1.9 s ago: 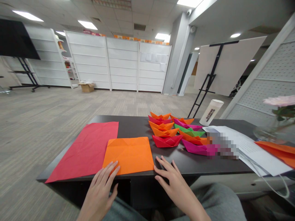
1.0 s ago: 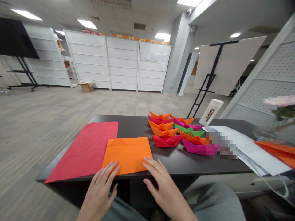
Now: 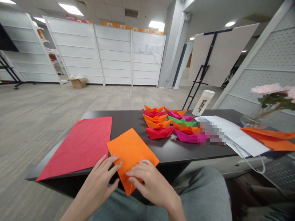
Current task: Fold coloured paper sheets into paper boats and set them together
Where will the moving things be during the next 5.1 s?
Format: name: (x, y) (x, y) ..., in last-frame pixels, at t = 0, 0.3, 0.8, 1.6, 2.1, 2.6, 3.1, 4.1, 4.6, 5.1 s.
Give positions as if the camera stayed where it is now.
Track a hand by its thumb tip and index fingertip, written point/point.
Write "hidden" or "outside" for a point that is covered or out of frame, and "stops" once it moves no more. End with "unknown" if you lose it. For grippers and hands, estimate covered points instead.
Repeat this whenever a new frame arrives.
orange paper sheet: (132, 156) (129, 165) (127, 165) (126, 153) (126, 153) (127, 151) (128, 150) (128, 155) (136, 155) (135, 156)
left hand: (113, 176)/(122, 165) (106, 174)/(117, 168) (106, 172)/(118, 166) (109, 163)/(106, 157) (116, 172)/(123, 164) (117, 177)/(126, 161) (115, 167)/(114, 156) (115, 168)/(112, 152) (127, 181)/(138, 171) (125, 175)/(133, 166)
right hand: (131, 177)/(123, 176) (138, 194)/(135, 163) (146, 194)/(136, 165) (140, 155)/(145, 141) (140, 153)/(137, 152) (134, 176)/(127, 160) (146, 164)/(142, 159) (144, 163)/(142, 151) (145, 165)/(138, 153) (154, 167)/(147, 157)

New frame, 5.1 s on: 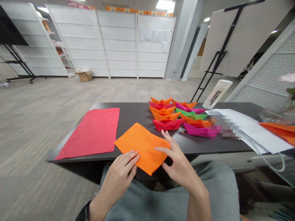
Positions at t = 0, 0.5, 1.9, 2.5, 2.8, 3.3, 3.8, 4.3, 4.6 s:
orange paper sheet: (142, 147) (137, 143) (133, 143) (137, 148) (135, 148) (135, 148) (133, 145) stops
left hand: (133, 164)/(141, 156) (132, 162)/(138, 155) (132, 168)/(143, 158) (120, 156)/(122, 155) (126, 155)/(126, 148) (131, 162)/(136, 149) (131, 160)/(134, 147) (130, 160)/(136, 149) (130, 160)/(137, 149)
right hand: (162, 158)/(155, 148) (153, 148)/(152, 150) (144, 159)/(141, 147) (146, 159)/(141, 153) (143, 159)/(138, 154) (143, 160)/(138, 154) (139, 158)/(136, 151) (139, 158)/(137, 153) (140, 143)/(136, 137)

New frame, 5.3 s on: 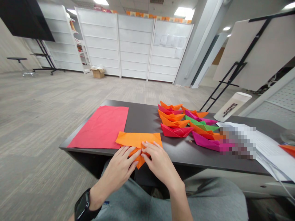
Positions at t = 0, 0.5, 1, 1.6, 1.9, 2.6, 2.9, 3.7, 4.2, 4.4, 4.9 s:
orange paper sheet: (139, 144) (139, 147) (139, 152) (142, 152) (142, 148) (142, 149) (142, 149) (144, 145) stops
left hand: (135, 161)/(142, 151) (130, 162)/(134, 148) (119, 155)/(126, 146) (117, 149)/(114, 139) (119, 146)/(116, 138) (125, 157)/(128, 150) (124, 159)/(129, 153) (127, 155)/(135, 146) (132, 163)/(139, 152) (132, 164)/(139, 153) (125, 150)/(126, 144)
right hand: (145, 153)/(140, 152) (146, 164)/(141, 152) (156, 159)/(147, 150) (163, 151)/(165, 140) (161, 148)/(160, 144) (160, 154)/(153, 147) (159, 162)/(154, 150) (161, 149)/(156, 148) (139, 168)/(136, 151) (156, 166)/(153, 152) (164, 158)/(158, 151)

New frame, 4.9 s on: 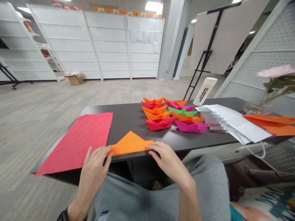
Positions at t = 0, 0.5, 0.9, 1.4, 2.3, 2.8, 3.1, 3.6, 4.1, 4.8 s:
orange paper sheet: (130, 144) (131, 145) (131, 145) (128, 149) (127, 147) (128, 148) (128, 149) (127, 151) (126, 152) (130, 150)
left hand: (111, 155)/(112, 148) (114, 154)/(115, 144) (114, 153)/(114, 146) (114, 156)/(114, 152) (110, 157)/(115, 154) (110, 157)/(115, 155) (110, 157)/(115, 155) (111, 157)/(115, 151) (110, 160)/(118, 152) (119, 157)/(129, 153)
right hand: (151, 152)/(144, 147) (147, 148)/(142, 143) (147, 149)/(141, 139) (146, 148)/(140, 145) (149, 145)/(145, 147) (153, 140)/(148, 134) (148, 151)/(146, 134) (150, 149)/(149, 149) (148, 149)/(144, 153) (152, 149)/(150, 151)

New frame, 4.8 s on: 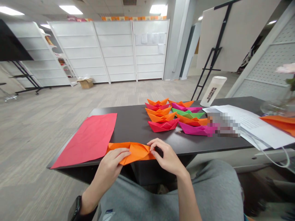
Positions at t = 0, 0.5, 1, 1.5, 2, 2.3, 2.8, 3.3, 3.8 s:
orange paper sheet: (133, 152) (136, 153) (136, 150) (136, 150) (135, 149) (136, 148) (138, 151) (135, 146) (138, 138)
left hand: (122, 158)/(131, 154) (131, 148)/(133, 149) (133, 143)/(132, 144) (131, 142)/(131, 139) (130, 140)/(129, 137) (134, 156)/(132, 141) (138, 159)/(133, 142) (133, 150)/(127, 139) (115, 147)/(111, 148)
right hand: (154, 151)/(152, 154) (155, 154)/(153, 157) (153, 150)/(151, 148) (153, 149)/(154, 149) (152, 166)/(148, 147) (156, 143)/(152, 142) (159, 139)/(159, 139) (156, 143)/(154, 143) (160, 138)/(158, 139)

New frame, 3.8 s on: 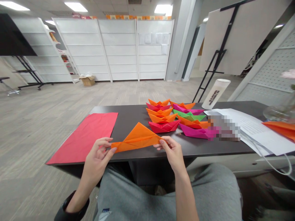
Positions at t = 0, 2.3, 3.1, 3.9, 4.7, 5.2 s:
orange paper sheet: (138, 138) (140, 142) (142, 142) (140, 140) (137, 143) (136, 140)
left hand: (114, 147)/(110, 147) (117, 151)/(117, 154) (124, 150)/(122, 156) (122, 150)/(123, 150) unknown

